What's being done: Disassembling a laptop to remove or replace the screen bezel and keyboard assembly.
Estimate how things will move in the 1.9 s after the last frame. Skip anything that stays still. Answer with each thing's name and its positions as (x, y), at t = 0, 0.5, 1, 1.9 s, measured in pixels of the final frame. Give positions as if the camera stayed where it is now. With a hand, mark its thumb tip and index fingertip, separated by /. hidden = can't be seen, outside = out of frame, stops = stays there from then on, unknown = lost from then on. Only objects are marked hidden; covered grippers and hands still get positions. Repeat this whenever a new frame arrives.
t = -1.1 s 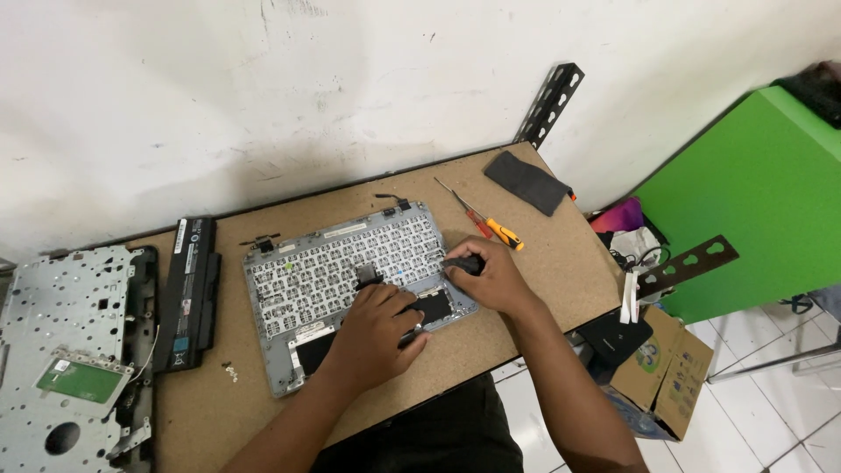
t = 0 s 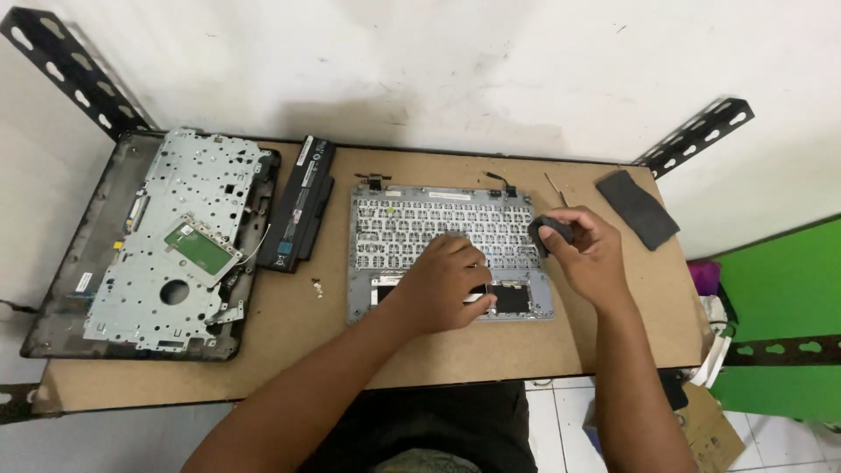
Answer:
gray laptop keyboard and palmrest assembly: (447, 252) (447, 252) (447, 252) (468, 218)
small black handheld tool: (548, 234) (536, 218) (547, 201) (577, 197)
left hand: (494, 296)/(487, 283) (459, 321)/(455, 304) (447, 324)/(448, 315) (469, 253)/(484, 252)
right hand: (541, 228)/(545, 212) (528, 214)/(536, 200) (548, 194)/(553, 185) (585, 188)/(593, 172)

